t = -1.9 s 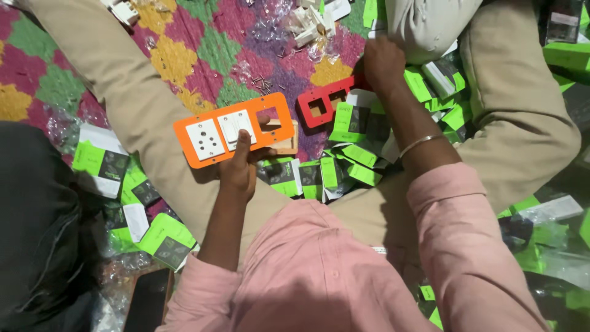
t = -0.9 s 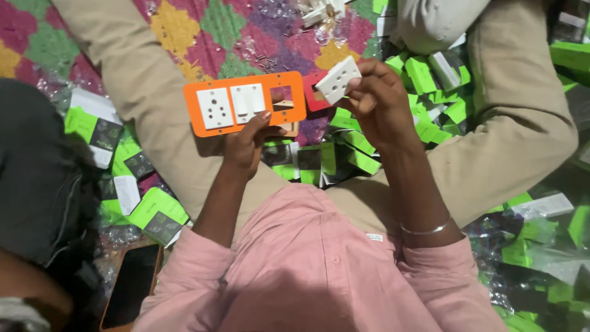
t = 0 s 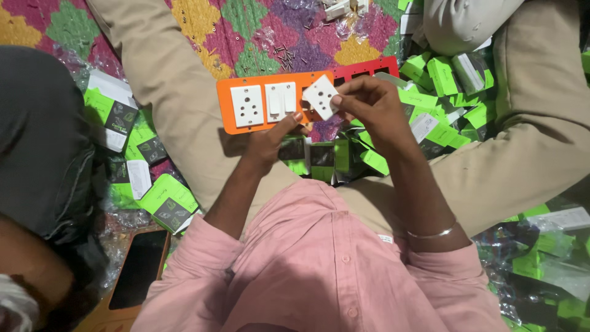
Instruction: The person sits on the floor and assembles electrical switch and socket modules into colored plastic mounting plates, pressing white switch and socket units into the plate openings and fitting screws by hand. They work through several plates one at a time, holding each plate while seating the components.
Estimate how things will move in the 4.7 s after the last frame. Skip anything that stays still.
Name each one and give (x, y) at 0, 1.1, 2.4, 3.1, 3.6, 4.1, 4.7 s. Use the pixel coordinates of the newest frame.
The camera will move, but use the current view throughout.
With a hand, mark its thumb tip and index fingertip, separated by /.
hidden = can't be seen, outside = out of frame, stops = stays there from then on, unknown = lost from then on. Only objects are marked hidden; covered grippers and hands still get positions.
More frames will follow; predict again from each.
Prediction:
orange switch mounting plate: (277, 101) (267, 107) (159, 100) (253, 102) (269, 105) (277, 107) (279, 108)
white socket module: (323, 97) (305, 110) (203, 88) (294, 105) (304, 110) (310, 111) (309, 111)
left hand: (296, 116)/(302, 117) (299, 121)/(298, 107) (199, 93)/(181, 84) (288, 111)/(284, 107) (300, 117)/(300, 109) (305, 119)/(303, 106) (306, 119)/(304, 105)
right hand: (337, 100)/(336, 93) (314, 115)/(315, 100) (286, 50)/(289, 48) (344, 81)/(348, 72) (323, 109)/(320, 100) stops

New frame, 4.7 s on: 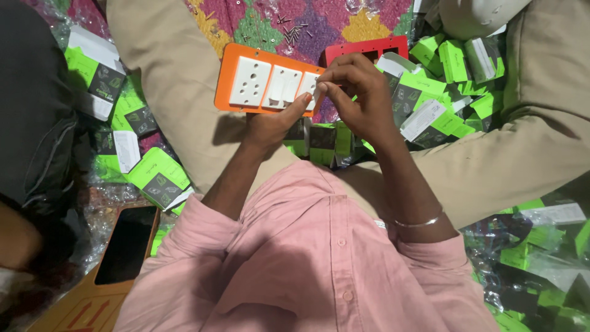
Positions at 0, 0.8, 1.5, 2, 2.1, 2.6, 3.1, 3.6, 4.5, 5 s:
orange switch mounting plate: (278, 85) (283, 89) (281, 90) (281, 88) (273, 78) (216, 68) (223, 68) (230, 69) (259, 50) (258, 47)
white socket module: (311, 90) (313, 94) (313, 95) (315, 101) (309, 96) (259, 65) (266, 65) (268, 65) (294, 48) (292, 45)
left hand: (307, 99)/(306, 83) (309, 104)/(310, 88) (308, 105)/(308, 88) (309, 110)/(309, 92) (301, 102)/(298, 87) (251, 71)/(236, 55) (258, 73)/(241, 53) (261, 73)/(244, 54) (287, 56)/(272, 39) (286, 49)/(281, 42)
right hand: (322, 86)/(323, 81) (325, 89)/(329, 84) (323, 92)/(328, 88) (324, 92)/(329, 76) (325, 82)/(324, 75) (304, 16)/(304, 14) (304, 25)/(294, 19) (305, 33)/(305, 31) (320, 56)/(322, 51) (321, 50)/(322, 46)

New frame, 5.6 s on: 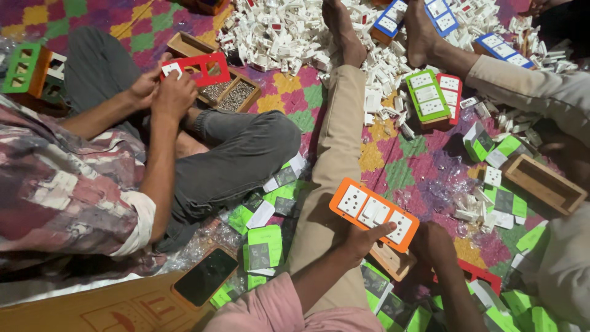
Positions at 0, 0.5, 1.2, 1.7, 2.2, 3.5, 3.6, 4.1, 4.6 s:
orange switch mounting plate: (373, 214) (372, 215) (373, 215) (370, 225) (370, 228) (376, 235) (376, 235) (376, 231) (389, 247)
white socket module: (398, 227) (397, 228) (399, 228) (398, 242) (398, 247) (406, 253) (405, 253) (405, 252) (423, 261)
left hand: (393, 227)/(391, 219) (392, 226)/(390, 217) (392, 228)/(390, 220) (378, 246)/(382, 242) (385, 249)/(386, 243) (390, 257)/(393, 256) (391, 257)/(392, 257) (391, 254)/(392, 249) outside/(406, 312)
right hand: (410, 235)/(418, 232) (407, 223)/(414, 224) (426, 227)/(432, 225) (457, 266)/(464, 257) (414, 274)/(419, 267) (403, 268)/(404, 263) (400, 267)/(403, 264) (411, 274)/(426, 252) (445, 280)/(444, 256)

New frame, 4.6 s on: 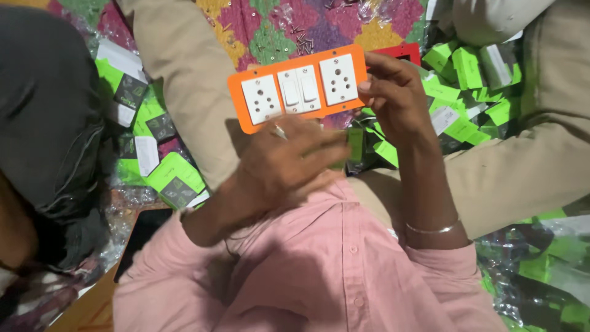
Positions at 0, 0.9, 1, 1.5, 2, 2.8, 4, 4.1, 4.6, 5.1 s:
orange switch mounting plate: (300, 89) (299, 102) (294, 96) (212, 70) (213, 77) (308, 98) (310, 99) (310, 99) (301, 103) (288, 104)
white socket module: (338, 79) (331, 91) (314, 75) (205, 30) (203, 35) (317, 66) (322, 71) (322, 70) (313, 73) (300, 73)
left hand: (333, 177)/(336, 150) (309, 137)/(331, 108) (302, 119)/(310, 84) (188, 71)/(199, 39) (188, 83)/(204, 55) (289, 100)/(296, 60) (295, 100)/(305, 67) (295, 99)/(305, 66) (283, 102)/(292, 67) (272, 103)/(282, 63)
right hand: (365, 86)/(356, 58) (357, 86)/(345, 72) (364, 78)/(351, 65) (304, 43)/(306, 38) (302, 53)/(301, 51) (349, 87)/(353, 77) (339, 84)/(339, 73) (338, 84)/(339, 74) (330, 87)/(333, 77) (316, 90)/(319, 80)

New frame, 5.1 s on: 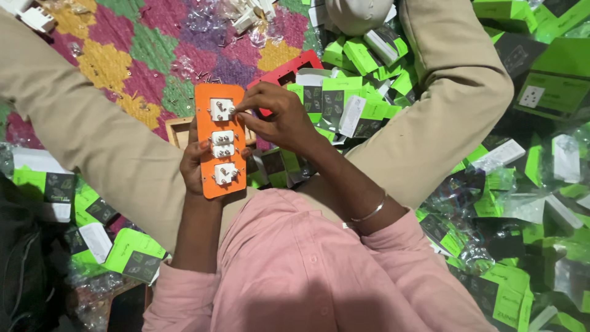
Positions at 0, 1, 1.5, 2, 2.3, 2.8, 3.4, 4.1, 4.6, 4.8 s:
orange switch mounting plate: (221, 140) (222, 139) (221, 138) (221, 137) (224, 132) (225, 131) (224, 130) (226, 130) (170, 129) (97, 152)
white socket module: (221, 110) (220, 108) (220, 107) (218, 106) (221, 102) (222, 102) (221, 100) (223, 100) (152, 97) (68, 123)
left hand: (204, 146)/(202, 106) (203, 142)/(206, 107) (203, 142)/(205, 103) (201, 140)/(208, 102) (204, 136)/(207, 98) (206, 137)/(207, 100) (203, 136)/(211, 100) (207, 135)/(209, 101) (149, 148)/(156, 107) (81, 172)/(77, 137)
right hand: (240, 120)/(238, 110) (239, 117)/(237, 106) (238, 115)/(240, 104) (239, 120)/(240, 103) (245, 121)/(245, 104) (246, 119)/(245, 104) (245, 122)/(240, 92) (247, 118)/(241, 98) (250, 119)/(245, 107) (230, 96)/(231, 92)

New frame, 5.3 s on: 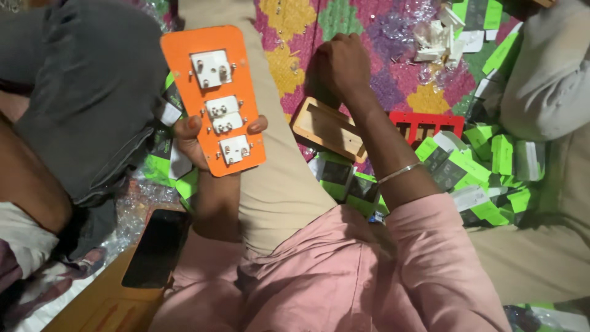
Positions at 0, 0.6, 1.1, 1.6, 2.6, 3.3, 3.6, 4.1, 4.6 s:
orange switch mounting plate: (218, 103) (289, 111) (359, 148) stops
white socket module: (212, 69) (294, 74) (378, 121) (378, 122) (377, 123) (379, 124) stops
left hand: (191, 120)/(207, 80) (267, 109)/(297, 88) (347, 145)/(362, 112) (351, 147)/(365, 114) (357, 148)/(368, 115) (362, 152)/(371, 119) (366, 156)/(375, 121) stops
right hand: (320, 54)/(318, 51) (330, 49)/(334, 43) (397, 140)/(402, 131) (384, 136)/(391, 129) (388, 129)/(393, 124) (383, 131)/(391, 123) (385, 133)/(392, 126) (388, 136)/(397, 132) (389, 139)/(396, 132)

